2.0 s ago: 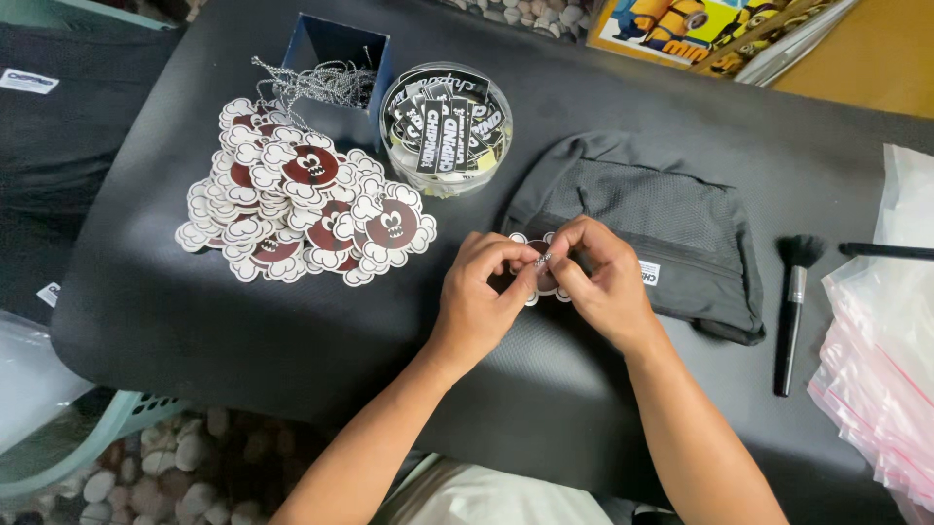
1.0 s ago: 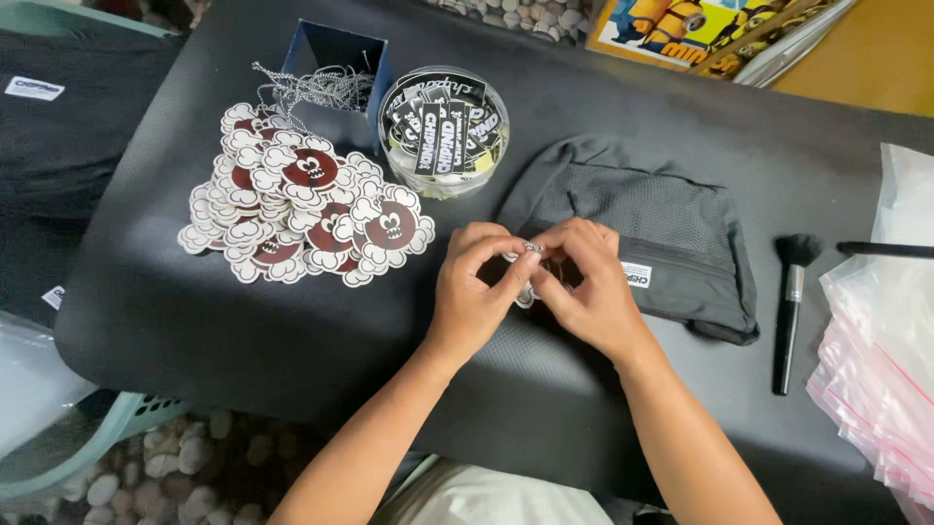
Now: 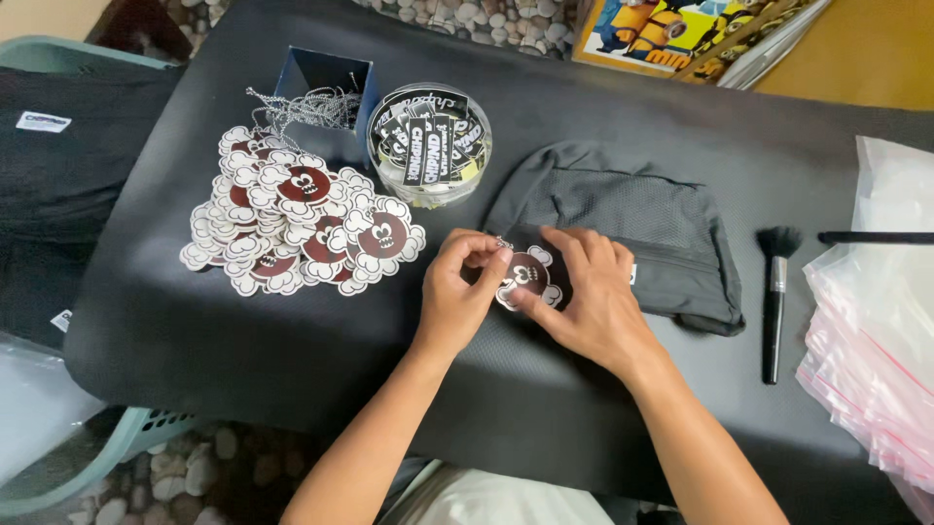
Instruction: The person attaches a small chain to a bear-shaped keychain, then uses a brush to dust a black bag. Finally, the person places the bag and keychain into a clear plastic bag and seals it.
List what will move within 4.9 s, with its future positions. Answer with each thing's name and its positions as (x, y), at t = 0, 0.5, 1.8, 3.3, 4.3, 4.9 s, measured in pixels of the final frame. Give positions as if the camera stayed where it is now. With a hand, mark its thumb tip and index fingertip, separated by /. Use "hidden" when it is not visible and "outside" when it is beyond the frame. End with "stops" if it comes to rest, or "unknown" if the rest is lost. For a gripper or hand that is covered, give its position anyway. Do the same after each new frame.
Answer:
brown and white bear-shaped tag with chain: (527, 277) (551, 268) (587, 248) (578, 264) stops
black zippered pouch bag: (620, 235) (620, 235) (634, 259) (618, 252) stops
black makeup brush: (775, 302) (775, 302) (776, 299) (691, 235) (614, 241) (695, 275)
left hand: (509, 251)/(502, 250) (503, 259)/(493, 255) (547, 222)/(536, 184) (584, 154)/(572, 159) (588, 149)/(570, 156) (580, 195)/(581, 181)
right hand: (516, 301)/(543, 233) (531, 306)/(549, 228) (772, 342)/(801, 316) (694, 270)/(712, 245) (644, 259)/(630, 242) (724, 295)/(727, 280)

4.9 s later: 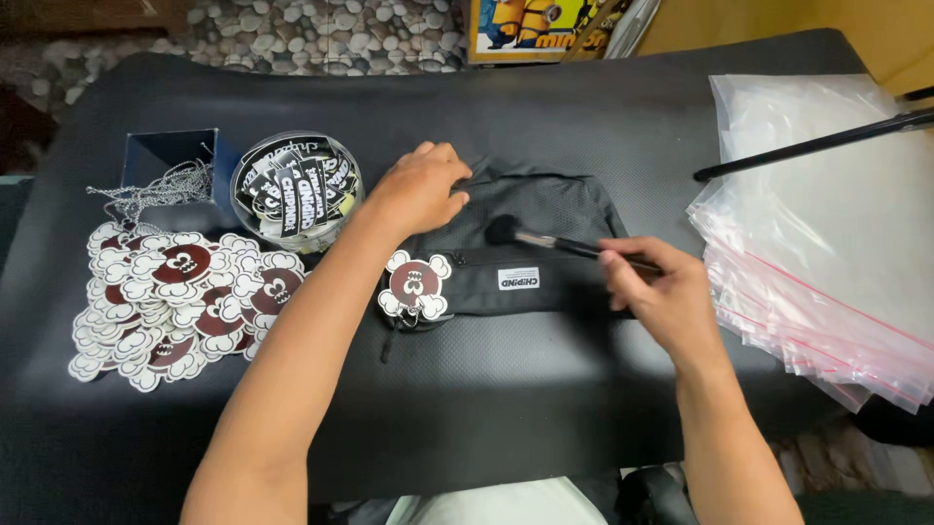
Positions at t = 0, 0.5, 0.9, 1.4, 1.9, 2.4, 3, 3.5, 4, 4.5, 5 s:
black zippered pouch bag: (517, 242) (512, 240) (512, 240) (512, 240) (512, 240) (512, 240) (512, 240) (512, 240) (512, 240) (516, 240) (558, 181)
black makeup brush: (572, 246) (629, 235) (532, 156) (580, 204) (722, 248) (713, 242) (464, 213) (568, 265) (742, 292) (679, 321) (710, 241)
left hand: (463, 197)/(463, 182) (443, 303)/(396, 241) (447, 319)/(403, 269) (448, 319)/(404, 269) (444, 317)/(405, 265) (446, 320)/(405, 267) (448, 322)/(401, 271) (449, 323)/(402, 271) (447, 324)/(401, 268) (452, 327)/(420, 276) (454, 296)/(447, 288)
right hand: (602, 258)/(601, 243) (680, 238)/(664, 237) (542, 173)/(542, 156) (582, 206)/(583, 199) (748, 242)/(748, 254) (739, 246)/(734, 251) (485, 215)/(478, 206) (614, 250)/(599, 256) (743, 259)/(730, 268) (649, 271)/(677, 277) (830, 111)/(790, 148)

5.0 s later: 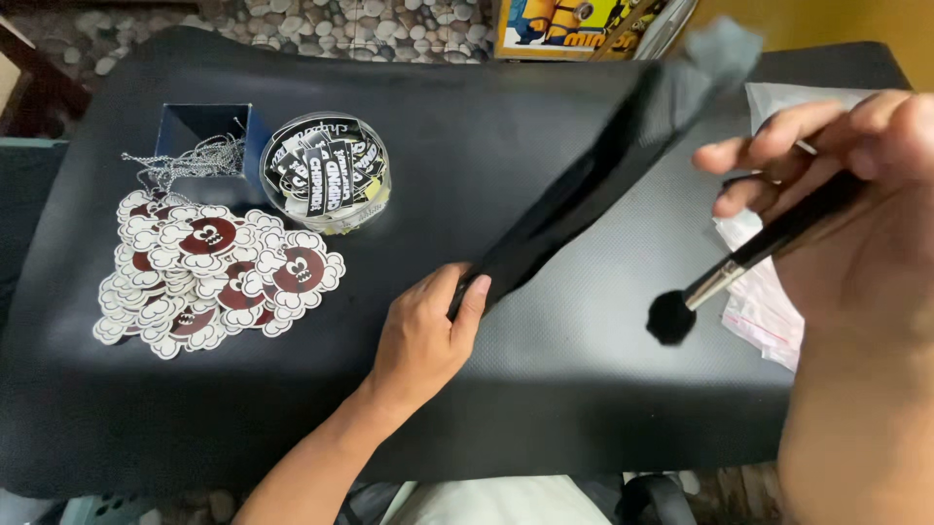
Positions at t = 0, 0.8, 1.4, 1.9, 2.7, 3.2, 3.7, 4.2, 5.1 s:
brown and white bear-shaped tag with chain: hidden hidden hidden hidden hidden (542, 211) (470, 267) stops
black zippered pouch bag: (598, 178) (530, 254) (532, 254) (530, 251) (538, 245) (623, 123) (567, 291) (559, 290) (559, 290)
black makeup brush: (759, 248) (557, 256) (633, 148) (671, 228) (718, 237) (827, 232) (701, 235) (609, 204) (578, 207)
left hand: (484, 286)/(476, 278) (465, 291)/(454, 290) (462, 294)/(460, 311) (465, 291)/(440, 309) (482, 289)/(474, 272) (529, 227)/(565, 205) (483, 338)/(464, 261) (469, 312)/(432, 256) (469, 312)/(426, 257)
right hand: (904, 121)/(854, 157) (594, 223)/(578, 234) (639, 152)/(633, 143) (700, 232)/(690, 227) (792, 227)/(755, 235) (933, 252)/(877, 242) (751, 240)/(741, 240) (615, 222)/(610, 201) (598, 215)/(583, 200)

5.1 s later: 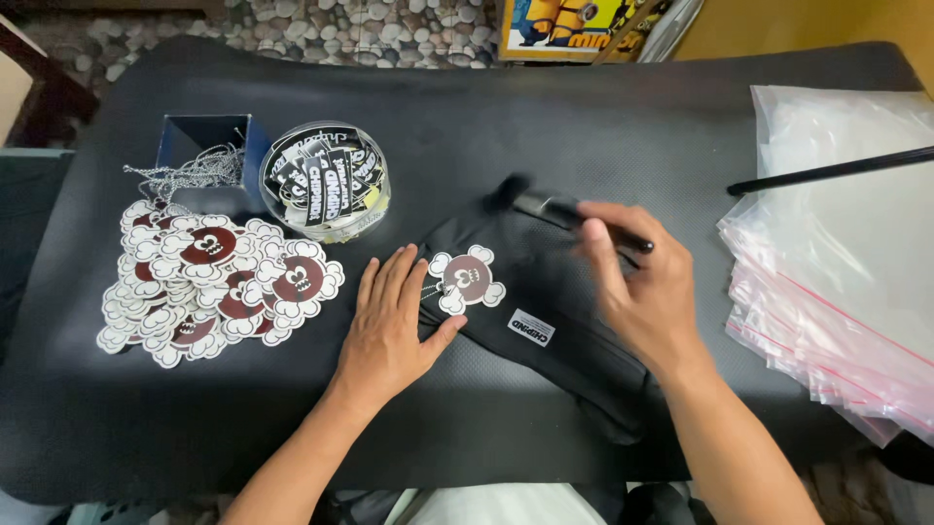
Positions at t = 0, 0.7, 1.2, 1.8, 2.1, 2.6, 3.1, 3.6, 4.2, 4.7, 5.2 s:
brown and white bear-shaped tag with chain: (466, 279) (466, 279) (502, 208) (529, 198) stops
black zippered pouch bag: (555, 303) (561, 303) (564, 290) (567, 272) stops
black makeup brush: (575, 217) (608, 234) (682, 262) (629, 336) (670, 267) (667, 215) (659, 304) (618, 368) (644, 216) (715, 305) (672, 239)
left hand: (467, 320)/(424, 266) (465, 318)/(409, 256) (466, 239)/(446, 191) (499, 220)/(483, 174) (517, 240)/(523, 185) (520, 245)/(525, 208) (520, 246)/(525, 207) (518, 243)/(524, 205) (519, 247)/(527, 205) (519, 244)/(525, 208) (516, 178)/(498, 141)
right hand: (595, 226)/(580, 210) (614, 234)/(614, 230) (709, 245)/(694, 258) (657, 300)/(641, 321) (701, 239)/(681, 263) (683, 196)/(686, 211) (675, 281)/(665, 299) (629, 323)/(625, 348) (648, 204)/(661, 213) (689, 305)/(708, 331) (650, 243)/(674, 233)

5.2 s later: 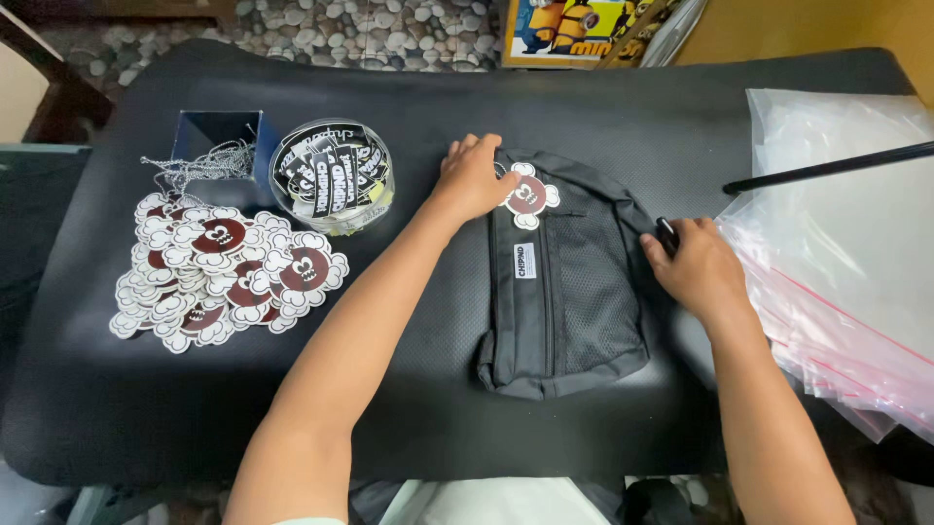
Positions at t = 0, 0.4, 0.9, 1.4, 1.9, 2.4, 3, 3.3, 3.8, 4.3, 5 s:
black zippered pouch bag: (569, 273) (577, 278) (697, 117) (558, 275) (554, 284) (554, 284) (554, 284) (554, 284) (554, 284) (554, 284) (565, 282)
black makeup brush: (668, 238) (680, 232) (870, 190) (708, 302) (585, 279) (614, 268) (716, 237) (630, 175) (654, 324) (726, 283) (730, 283)
left hand: (516, 179)/(498, 144) (522, 187)/(507, 155) (571, 110)/(560, 97) (483, 348)/(483, 376) (499, 406)/(487, 386) (490, 401)/(489, 385) (485, 398)/(486, 383) (488, 398)/(487, 383) (477, 395)/(486, 378) (474, 388)/(488, 372) (513, 375)/(530, 367)
right hand: (646, 241)/(671, 232) (654, 243)/(675, 234) (796, 156)/(846, 153) (677, 296)/(662, 289) (616, 247)/(615, 300) (656, 243)/(627, 251) (730, 252)/(722, 232) (625, 189)/(623, 170) (721, 285)/(704, 338) (718, 318)/(715, 291) (634, 369)/(602, 324)

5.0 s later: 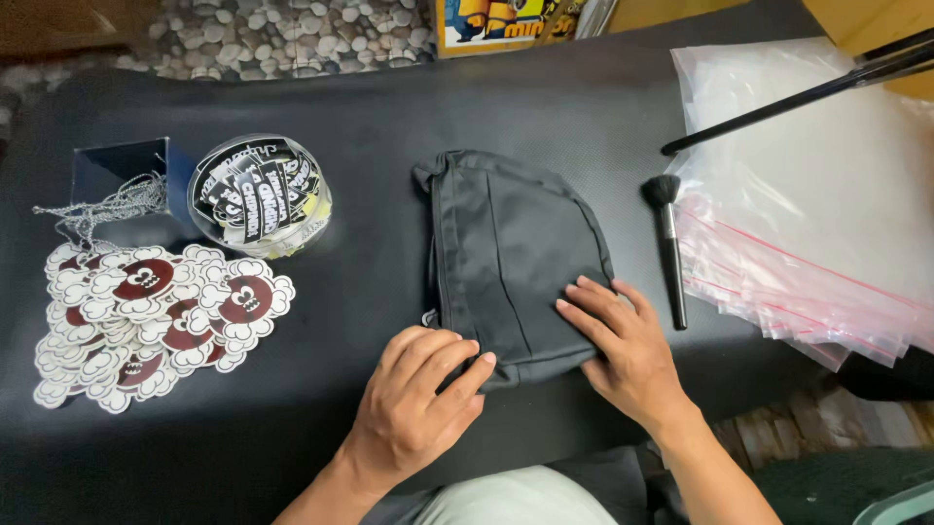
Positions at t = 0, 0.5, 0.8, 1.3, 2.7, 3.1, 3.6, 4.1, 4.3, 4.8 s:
brown and white bear-shaped tag with chain: hidden (455, 351) (496, 321) (550, 220) (462, 236) stops
black zippered pouch bag: (517, 268) (529, 249) (525, 236) (575, 275) (511, 350) stops
clear plastic zip bag: hidden hidden hidden hidden (831, 192) (732, 236) (531, 204) (499, 184) (498, 178) (489, 142)
left hand: (473, 373)/(487, 362) (425, 350)/(458, 266) (473, 299)/(462, 222) (490, 221)/(465, 164) (412, 247)/(396, 249) (547, 201)/(550, 250) (448, 214)/(442, 202) (427, 181)/(401, 166) (452, 226)/(426, 177) (461, 209)/(455, 207)
right hand: (599, 344)/(560, 305) (626, 303)/(601, 271) (614, 278)/(605, 251) (695, 189)/(743, 140) (863, 227)/(860, 235) (653, 290)/(647, 278) (507, 330)/(505, 318) (513, 293)/(514, 277) (515, 277)/(519, 271) (566, 254)/(587, 238)

